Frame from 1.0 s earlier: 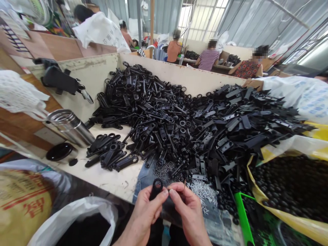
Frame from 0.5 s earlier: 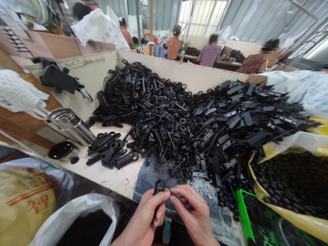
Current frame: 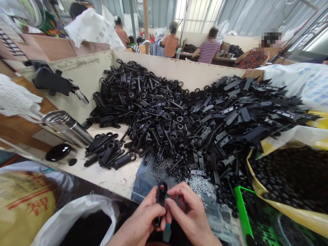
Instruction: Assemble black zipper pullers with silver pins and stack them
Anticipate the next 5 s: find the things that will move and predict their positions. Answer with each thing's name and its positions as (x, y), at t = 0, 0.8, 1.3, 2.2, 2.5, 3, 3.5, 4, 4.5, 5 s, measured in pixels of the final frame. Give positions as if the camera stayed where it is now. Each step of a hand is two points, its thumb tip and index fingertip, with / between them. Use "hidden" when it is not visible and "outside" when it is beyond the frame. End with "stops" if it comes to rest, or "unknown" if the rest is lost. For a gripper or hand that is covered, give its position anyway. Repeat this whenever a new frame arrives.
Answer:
black zipper puller with ring end: (160, 202) (160, 194) (155, 192) (154, 194) (154, 196) (155, 196) (159, 197) (151, 184) (153, 188) (151, 192)
small silver pin: hidden hidden (163, 190) (160, 196) (159, 199) (160, 199) (162, 200) (162, 197) (156, 191) (157, 193)
left hand: (166, 210)/(169, 192) (165, 203)/(169, 189) (162, 188)/(163, 194) (160, 192)/(161, 192) (161, 195)/(160, 198) (157, 198)/(159, 192) (157, 200)/(161, 191) (159, 184)/(158, 181) (159, 190)/(160, 187) (162, 191)/(157, 191)
right hand: (171, 198)/(169, 197) (166, 194)/(163, 199) (173, 201)/(163, 189) (180, 214)/(163, 195) (171, 212)/(162, 197) (159, 203)/(156, 204) (166, 219)/(161, 217) (170, 206)/(160, 201) (166, 201)/(156, 194) (165, 204)/(156, 202)

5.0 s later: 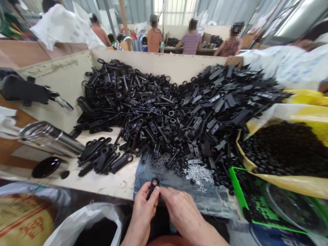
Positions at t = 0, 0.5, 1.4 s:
black zipper puller with ring end: (152, 189) (150, 188) (161, 183)
small silver pin: (158, 188) (165, 160) (189, 135)
left hand: (163, 185)/(158, 186) (149, 176)/(157, 176) (166, 172)/(165, 172)
right hand: (168, 197)/(159, 197) (166, 167)/(165, 161) (191, 140)/(190, 140)

